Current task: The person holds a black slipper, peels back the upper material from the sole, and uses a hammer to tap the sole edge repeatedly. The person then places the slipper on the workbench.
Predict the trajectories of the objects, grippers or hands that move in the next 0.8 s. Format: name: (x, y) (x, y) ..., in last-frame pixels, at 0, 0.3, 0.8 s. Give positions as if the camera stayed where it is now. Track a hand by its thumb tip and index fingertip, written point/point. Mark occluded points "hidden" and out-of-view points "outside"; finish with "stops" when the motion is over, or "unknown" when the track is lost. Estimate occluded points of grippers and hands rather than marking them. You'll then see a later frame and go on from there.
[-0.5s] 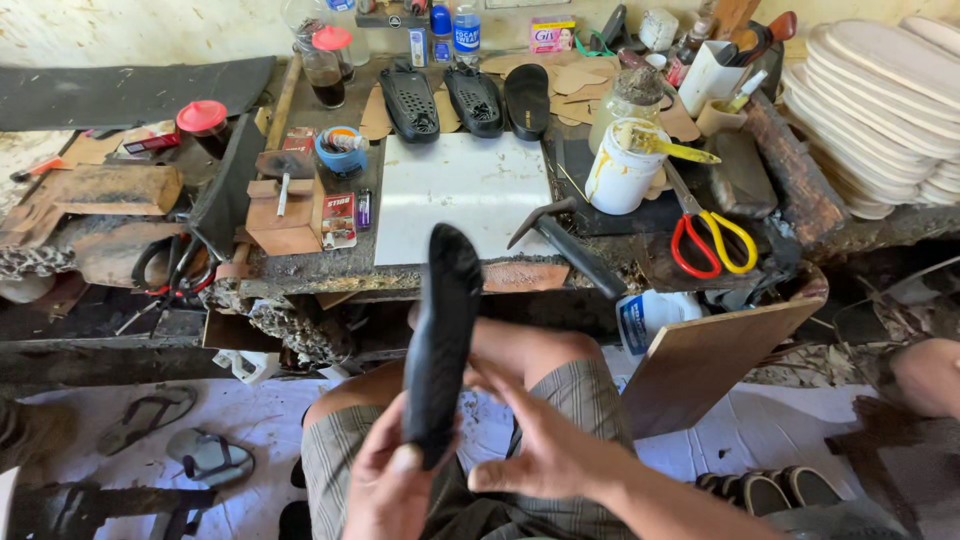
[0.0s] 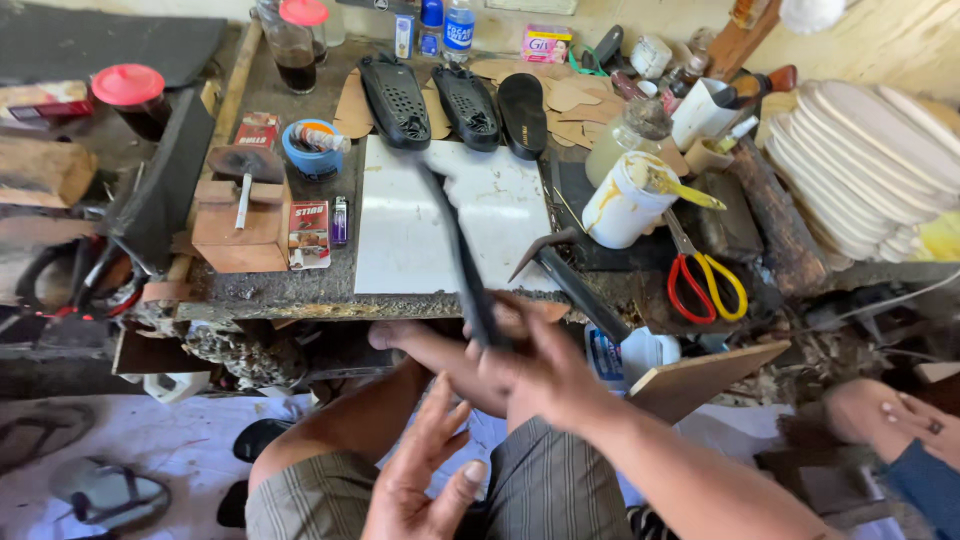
black slipper sole: (462, 262) (529, 99) (484, 116)
left hand: (476, 468)/(449, 388) (373, 451)/(342, 416) (329, 435)/(318, 420)
right hand: (483, 359)/(476, 293) (527, 135)/(552, 124) (471, 271)/(468, 254)

